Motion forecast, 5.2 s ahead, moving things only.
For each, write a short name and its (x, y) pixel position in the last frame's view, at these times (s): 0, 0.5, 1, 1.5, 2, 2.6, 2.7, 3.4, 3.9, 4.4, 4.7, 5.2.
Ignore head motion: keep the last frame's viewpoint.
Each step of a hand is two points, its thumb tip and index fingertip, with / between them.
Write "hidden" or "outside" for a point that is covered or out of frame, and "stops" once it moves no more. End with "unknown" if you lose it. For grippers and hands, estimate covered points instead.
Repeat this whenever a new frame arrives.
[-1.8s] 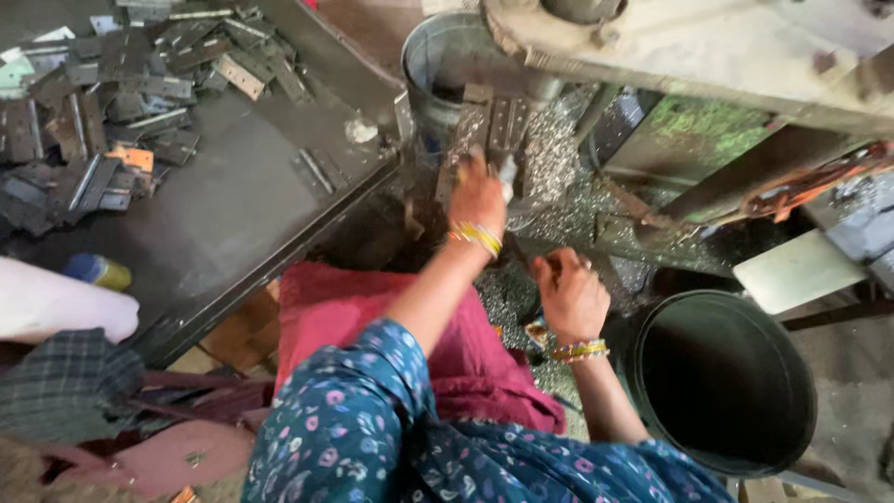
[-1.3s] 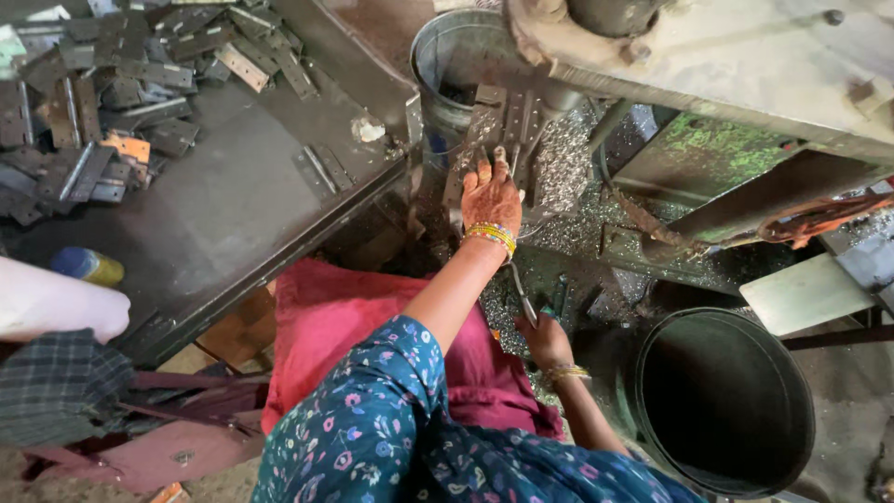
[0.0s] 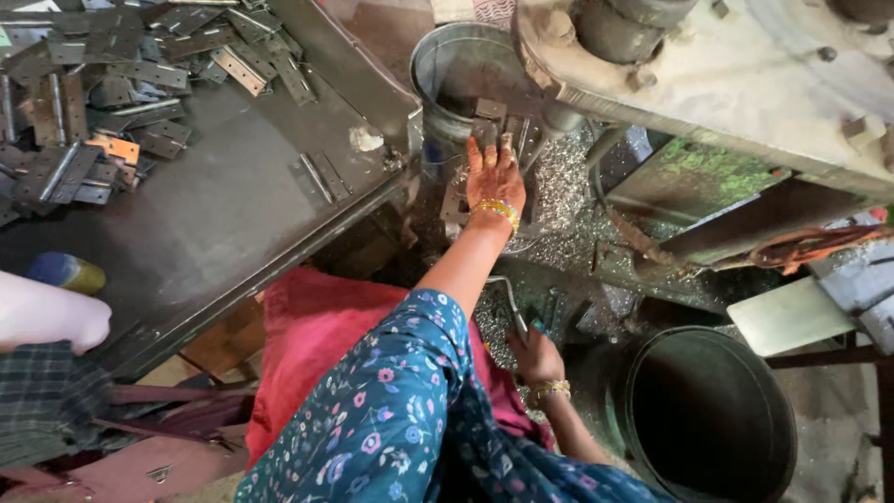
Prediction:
metal press lever: (514, 310) (536, 294) (536, 294) (518, 298) (513, 297) (526, 293) (516, 304) (518, 302) (539, 294) (539, 294) (528, 297) (524, 306)
steel hinge: (518, 140) (508, 227) (509, 195) (508, 179) (506, 174) (512, 156) (511, 150) stops
steel hinge: (320, 177) (320, 177) (320, 177) (320, 177) (320, 177) (320, 177) (320, 177) (320, 177) (317, 155) (343, 198) (505, 193) (506, 180)
left hand: (511, 175)/(509, 150) (491, 244)/(493, 224) (513, 217)/(495, 212) (510, 204)/(498, 187) (504, 211)/(492, 203) (504, 185)/(499, 177) (509, 184)/(501, 177) (508, 175)/(503, 160) (321, 147)/(300, 138) (319, 211)/(324, 204) (494, 198)/(499, 172) (514, 216)/(499, 205)
right hand: (516, 328)/(521, 331) (556, 266)/(577, 254) (560, 270)/(569, 263) (514, 319)/(547, 315) (511, 322)/(527, 308) (538, 307)/(553, 309) (530, 314)/(537, 320) (521, 326)/(533, 324) (596, 265)/(620, 245) (563, 273)/(575, 269) (547, 289)/(563, 288) (534, 304)/(542, 308)

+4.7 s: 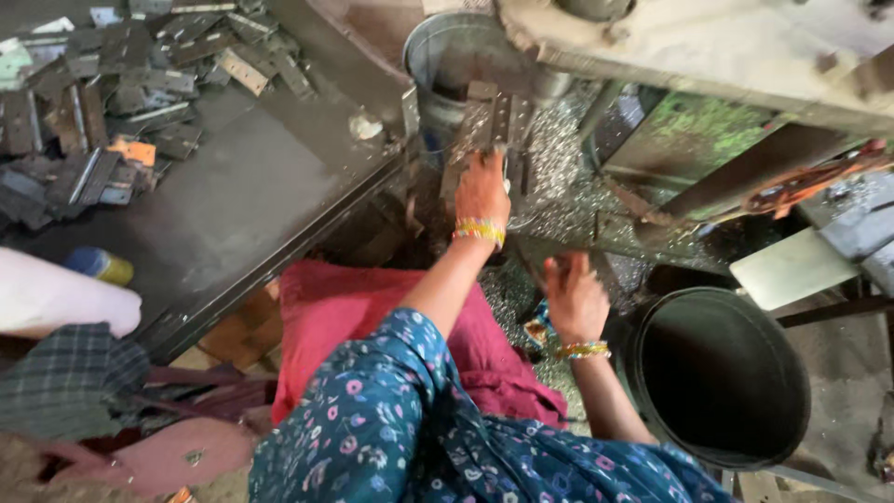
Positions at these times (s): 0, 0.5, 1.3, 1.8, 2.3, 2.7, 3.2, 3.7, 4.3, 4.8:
metal press lever: (531, 265) (530, 280) (530, 268) (521, 281) (520, 280) (522, 288) (543, 258) (543, 258) (523, 283) (520, 288)
steel hinge: (503, 170) (504, 159) (511, 139) (511, 137) (509, 124) (513, 122) (508, 178) (511, 160) (506, 154) (506, 155)
left hand: (494, 177)/(497, 151) (515, 194)/(500, 185) (502, 179)/(496, 174) (501, 178)/(494, 173) (500, 168)/(497, 165) (506, 155)/(499, 152) (502, 230)/(489, 196) (529, 178)/(525, 180) (514, 179)/(498, 171) (498, 185)/(493, 175)
right hand: (550, 262)/(567, 260) (540, 280)/(549, 284) (542, 278)/(557, 278) (526, 289)/(541, 294) (524, 297)/(533, 303) (527, 298)/(539, 301) (556, 229)/(578, 213) (563, 226)/(577, 219) (526, 291)/(543, 295) (521, 303)/(536, 311)

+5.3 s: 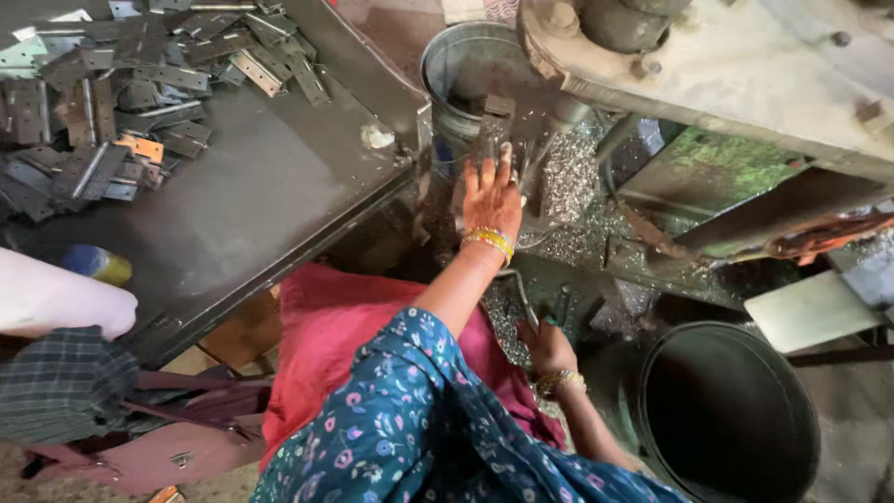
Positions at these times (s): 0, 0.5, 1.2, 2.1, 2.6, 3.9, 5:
metal press lever: (525, 303) (530, 293) (526, 306) (566, 276) (566, 276) (526, 285) (533, 290)
steel hinge: (520, 156) (520, 147) (526, 141) stops
steel hinge: hidden hidden hidden hidden hidden (511, 199) (518, 175)
orange rusty hinge: (140, 147) (140, 147) (140, 147) (143, 148) (95, 137) (85, 108) (85, 108)
left hand: (517, 190)/(511, 174) (510, 191)/(505, 180) (520, 169)/(512, 155) (257, 160)/(228, 145) (187, 172)/(138, 162) (503, 223)/(499, 203) (519, 196)/(513, 179)

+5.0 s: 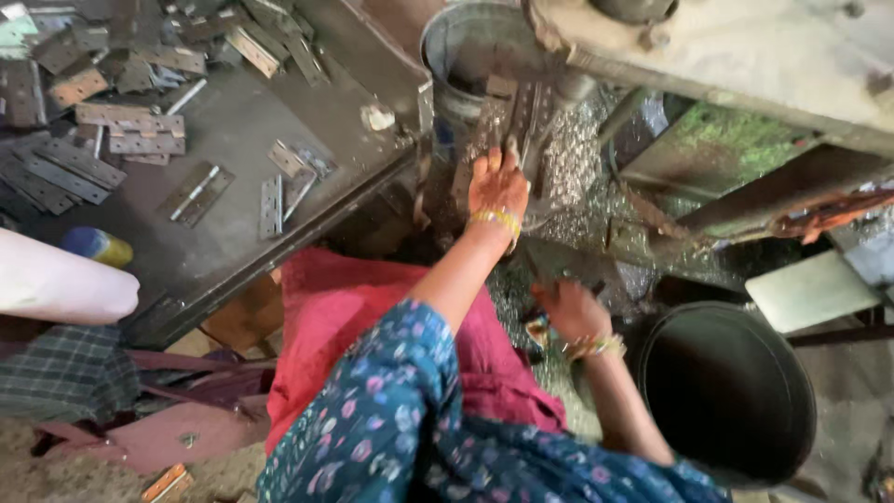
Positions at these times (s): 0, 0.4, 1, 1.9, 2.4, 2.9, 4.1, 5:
metal press lever: (534, 272) (532, 276) (527, 290) (550, 277) (534, 266) (532, 273) (537, 277) (536, 268)
steel hinge: (520, 156) (525, 141) (530, 122) (530, 131) (518, 157) (519, 156) (525, 131) (530, 122)
left hand: (521, 179)/(514, 160) (515, 171)/(510, 151) (523, 158)/(519, 137) (547, 158)/(543, 149) (517, 195)/(508, 187) (520, 192)/(506, 176) (513, 169)/(507, 159) (481, 171)/(476, 162)
right hand: (534, 295)/(549, 306) (534, 299)/(551, 307) (531, 309)/(546, 314) (564, 251)/(573, 250) (535, 276)/(551, 268) (529, 297)/(546, 305) (534, 302)/(547, 311) (553, 298)/(569, 291)

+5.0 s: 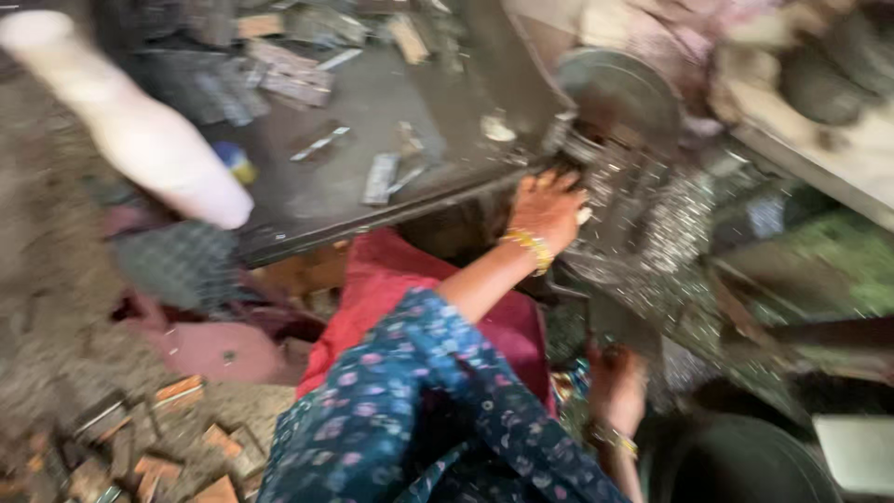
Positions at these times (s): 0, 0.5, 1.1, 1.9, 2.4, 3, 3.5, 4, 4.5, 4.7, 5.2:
metal press lever: (587, 321) (613, 327) (619, 369) (576, 340) (576, 339) (587, 328) (581, 330) (613, 330) (613, 330) (613, 330) (570, 339)
folded steel hinge: (380, 179) (399, 162) (557, 267) (619, 212) (630, 199) (635, 188) (641, 179) (626, 215) (617, 212) (611, 229) (621, 209)
left hand: (572, 210)/(569, 200) (386, 178)/(385, 158) (546, 262)/(550, 235) (604, 241)/(596, 232) (615, 223)/(615, 199) (610, 218)/(609, 201) (615, 206)/(619, 187) (603, 249)/(608, 220) (637, 230)/(623, 225) (598, 258)/(581, 245) (603, 243)/(600, 220)
right hand: (596, 357)/(613, 356) (627, 321)/(647, 313) (548, 294)/(557, 280) (566, 349)/(577, 361) (564, 355)/(577, 367) (577, 352)/(589, 365) (573, 363)/(586, 366) (644, 321)/(671, 317) (654, 317)/(675, 315) (648, 319)/(667, 316) (558, 356)/(570, 369)

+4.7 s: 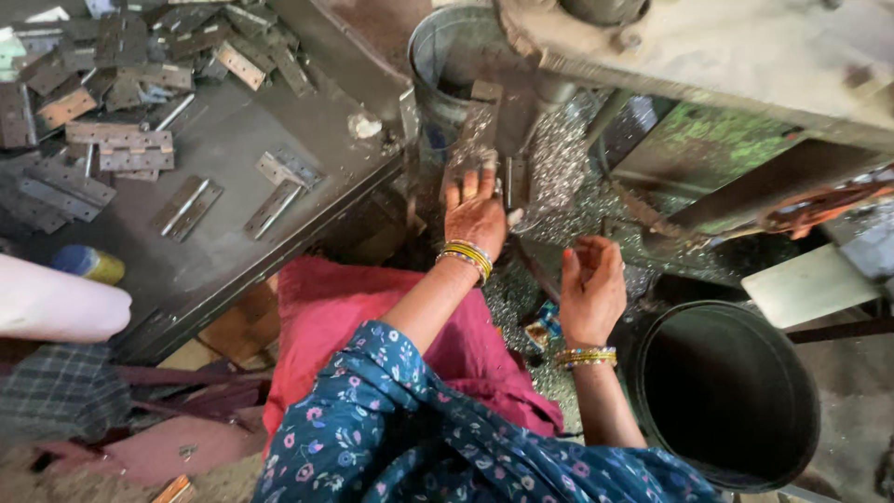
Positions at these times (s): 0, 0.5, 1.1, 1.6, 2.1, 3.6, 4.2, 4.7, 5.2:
metal press lever: (539, 274) (524, 292) (529, 272) (524, 281) (524, 285) (566, 290) (535, 282) (530, 280) (534, 271)
folded steel hinge: (504, 182) (511, 159) (515, 136) (512, 134) (508, 127) (513, 116) stops
dark folded steel hinge: (272, 208) (272, 208) (272, 208) (272, 208) (272, 208) (450, 216) (512, 173) (511, 159) (515, 150)
left hand: (512, 211)/(494, 204) (514, 194)/(504, 173) (510, 167)/(505, 151) (502, 172)/(499, 157) (500, 167)/(497, 160) (446, 218)/(435, 195) (524, 206)/(511, 194) (513, 182)/(507, 175) (510, 175)/(508, 159)
right hand: (568, 252)/(583, 243) (518, 312)/(535, 319) (533, 298)/(548, 305) (523, 303)/(541, 310) (519, 308)/(536, 321) (466, 252)/(469, 232) (531, 293)/(551, 282) (531, 300)/(547, 310) (533, 297)/(550, 309)

